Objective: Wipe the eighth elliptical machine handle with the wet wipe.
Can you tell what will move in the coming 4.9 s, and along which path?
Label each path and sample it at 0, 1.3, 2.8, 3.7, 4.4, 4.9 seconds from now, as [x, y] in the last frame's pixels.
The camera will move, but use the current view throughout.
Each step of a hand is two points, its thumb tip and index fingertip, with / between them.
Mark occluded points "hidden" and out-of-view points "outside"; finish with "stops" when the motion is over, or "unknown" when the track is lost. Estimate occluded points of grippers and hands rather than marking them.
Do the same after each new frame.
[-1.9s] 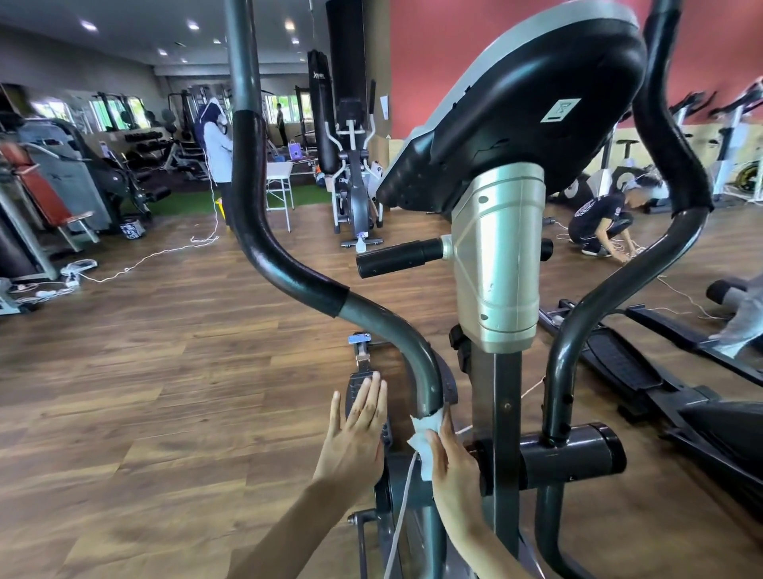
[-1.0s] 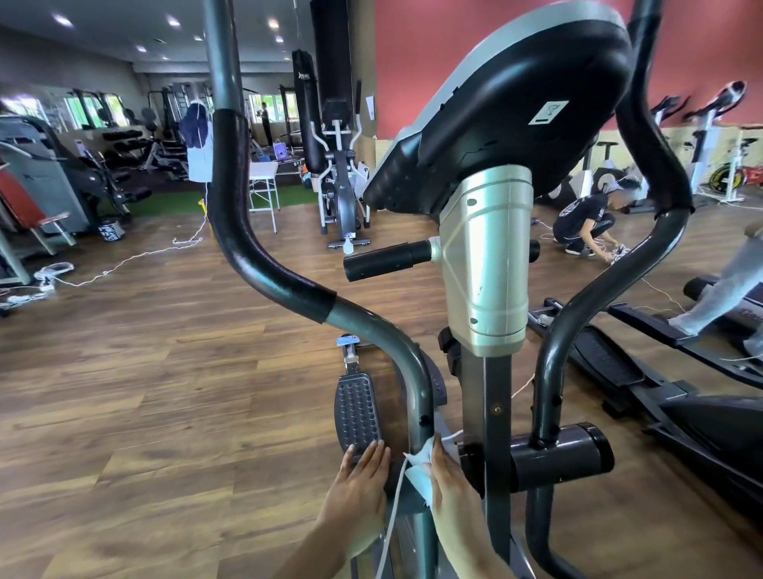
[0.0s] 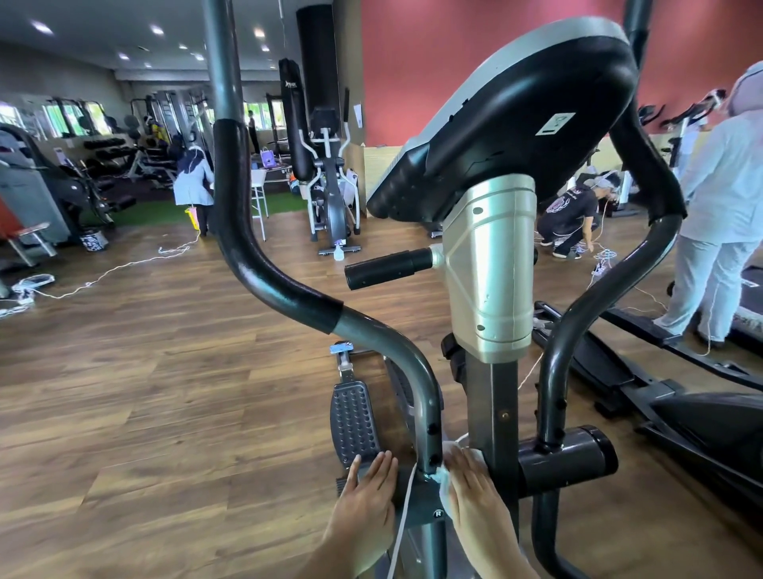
white wet wipe: [454, 470] [414, 400] [363, 344] [401, 375] [350, 326] [181, 287]
left hand: [385, 511]/[389, 490] [332, 390]/[330, 330] [317, 374]/[321, 312] [315, 375]/[319, 312] [247, 354]/[254, 293] [154, 344]/[169, 290]
right hand: [453, 467]/[450, 446] [423, 391]/[432, 362] [367, 341]/[376, 315] [405, 364]/[410, 333] [359, 324]/[363, 303] [198, 285]/[193, 253]

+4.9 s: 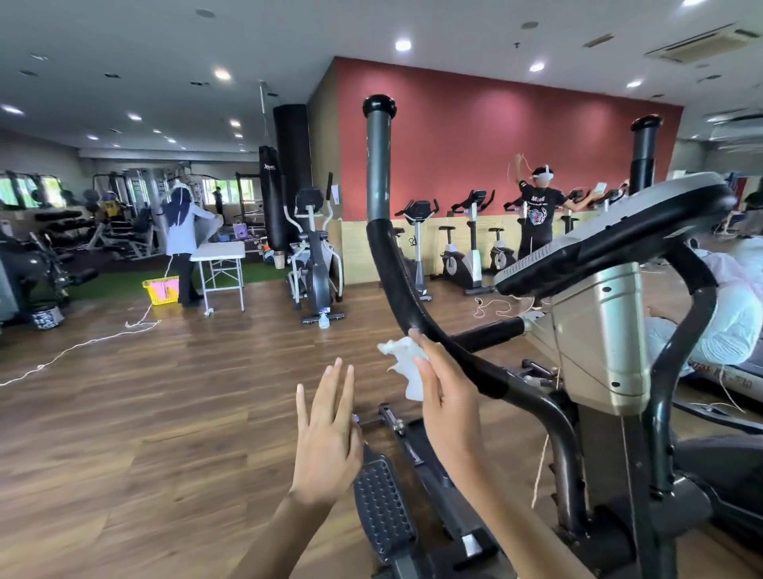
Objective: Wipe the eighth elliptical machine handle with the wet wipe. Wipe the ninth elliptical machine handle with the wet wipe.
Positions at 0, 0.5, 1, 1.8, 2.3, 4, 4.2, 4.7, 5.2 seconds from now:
white wet wipe: [405, 363] [341, 361] [345, 354] [320, 338] [320, 323] [397, 279] [401, 276] [433, 279] [480, 284]
left hand: [344, 420]/[349, 366] [300, 400]/[300, 347] [304, 380]/[299, 333] [272, 349]/[270, 312] [268, 330]/[267, 297] [374, 272]/[380, 260] [378, 268]/[386, 257] [410, 264]/[419, 250] [458, 269]/[470, 254]
right hand: [421, 360]/[415, 332] [354, 353]/[346, 332] [356, 347]/[349, 329] [330, 340]/[327, 318] [330, 323]/[327, 303] [400, 275]/[406, 267] [404, 271]/[412, 263] [435, 273]/[445, 268] [479, 278]/[492, 276]

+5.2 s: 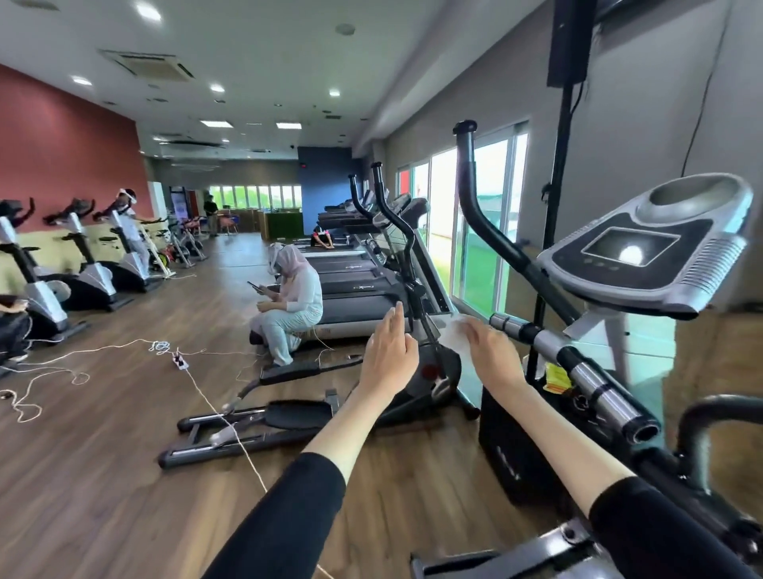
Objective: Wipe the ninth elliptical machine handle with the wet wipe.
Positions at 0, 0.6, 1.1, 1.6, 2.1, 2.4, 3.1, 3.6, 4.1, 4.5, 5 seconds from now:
white wet wipe: [457, 335] [497, 326] [569, 325] [635, 371] [604, 405] [614, 405] [619, 398] [589, 377] [591, 374] [630, 417] [583, 362]
left hand: [406, 331]/[396, 298] [458, 320]/[459, 287] [513, 330]/[518, 299] [554, 342]/[562, 310] [546, 350]/[560, 320] [544, 355]/[560, 323] [527, 364]/[543, 326] [527, 363]/[538, 324] [528, 363]/[537, 324] [529, 364]/[540, 325] [520, 364]/[527, 325]
right hand: [467, 326]/[461, 317] [510, 319]/[501, 309] [583, 316]/[579, 316] [651, 357]/[653, 382] [610, 388]/[609, 397] [625, 426]/[637, 398] [620, 421]/[622, 391] [587, 381]/[603, 366] [582, 388]/[590, 365] [629, 433]/[644, 400] [571, 367]/[585, 353]

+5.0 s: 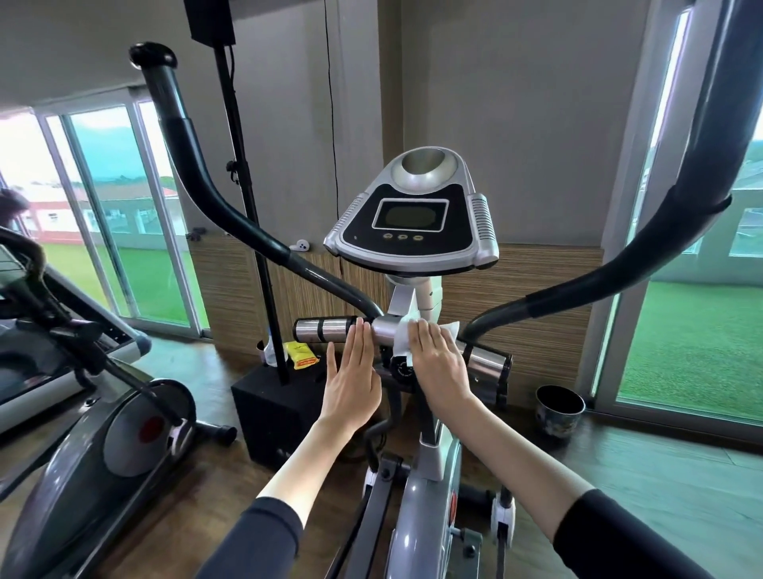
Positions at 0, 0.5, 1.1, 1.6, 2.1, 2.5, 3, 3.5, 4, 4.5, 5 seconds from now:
white wet wipe: [423, 335] [418, 332] [381, 321] [392, 321] [391, 308] [396, 325] [353, 326] [353, 323] [338, 320] [311, 320] [346, 321]
left hand: [366, 367]/[360, 322] [356, 362]/[345, 319] [345, 355]/[335, 314] [344, 356]/[333, 314] [345, 355]/[335, 313] [342, 355]/[334, 313] [295, 357]/[289, 322] [294, 356]/[293, 324] [278, 342]/[293, 311] [268, 336]/[290, 314] [271, 344]/[293, 316]
right hand: [420, 346]/[417, 326] [424, 354]/[411, 329] [374, 359]/[373, 324] [381, 324]/[390, 306] [380, 313]/[392, 292] [399, 372]/[392, 331] [355, 344]/[345, 310] [352, 355]/[344, 322] [341, 358]/[325, 327] [310, 359]/[289, 331] [357, 345]/[336, 323]

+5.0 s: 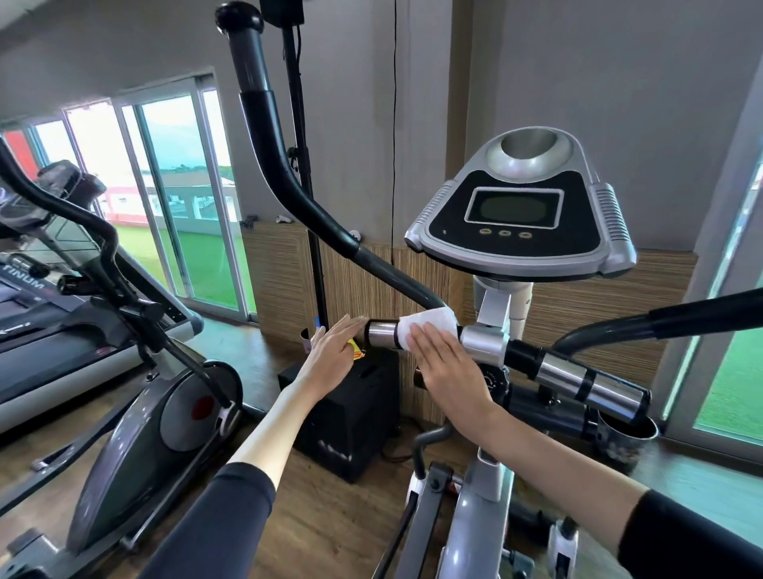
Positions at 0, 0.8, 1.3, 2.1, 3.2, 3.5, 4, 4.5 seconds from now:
white wet wipe: [427, 327] [417, 329] [414, 329] [450, 333] [486, 330] [527, 347] [589, 384] [554, 365]
left hand: [342, 345]/[365, 316] [351, 352]/[364, 317] [353, 350]/[365, 315] [408, 352]/[413, 311] [427, 356]/[427, 311] [466, 368]/[473, 318] [483, 373]/[487, 322] [493, 373]/[488, 321]
right hand: [438, 355]/[416, 328] [423, 365]/[414, 327] [414, 364]/[409, 328] [450, 370]/[447, 332] [472, 330]/[479, 300] [529, 418]/[528, 363] [586, 412]/[595, 373] [573, 375]/[548, 354]

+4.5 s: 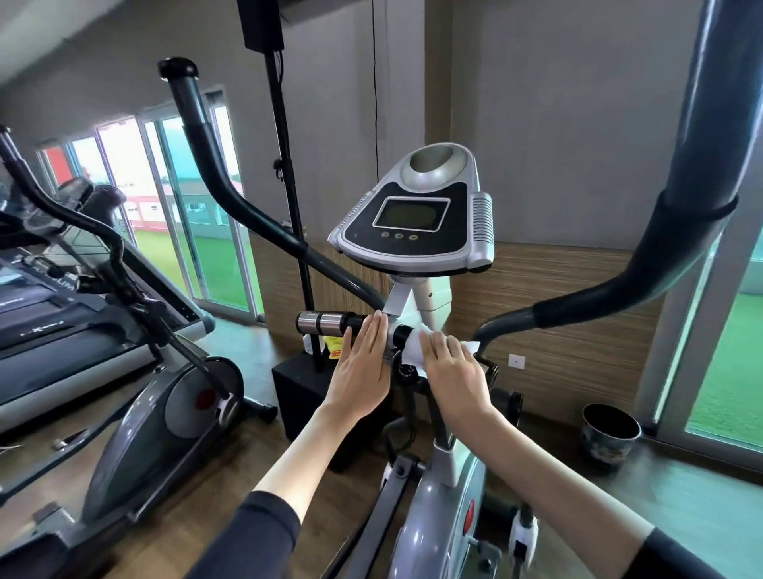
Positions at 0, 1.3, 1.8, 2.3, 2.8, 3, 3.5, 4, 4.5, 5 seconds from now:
white wet wipe: [433, 347] [410, 334] [413, 333] [405, 331] [386, 322] [371, 318] [347, 320] [386, 320] [409, 327] [449, 353]
left hand: [381, 353]/[379, 310] [375, 355]/[381, 312] [374, 357]/[381, 312] [360, 358]/[365, 313] [331, 350]/[327, 309] [328, 352]/[326, 310] [327, 351]/[325, 310] [344, 356]/[350, 309] [355, 355]/[358, 310] [359, 354]/[359, 309]
right hand: [443, 355]/[432, 338] [415, 343]/[410, 337] [408, 364]/[411, 336] [407, 360]/[407, 341] [378, 344]/[375, 334] [362, 359]/[368, 330] [346, 333]/[354, 322] [377, 372]/[382, 335] [411, 379]/[411, 338] [453, 402]/[452, 360]

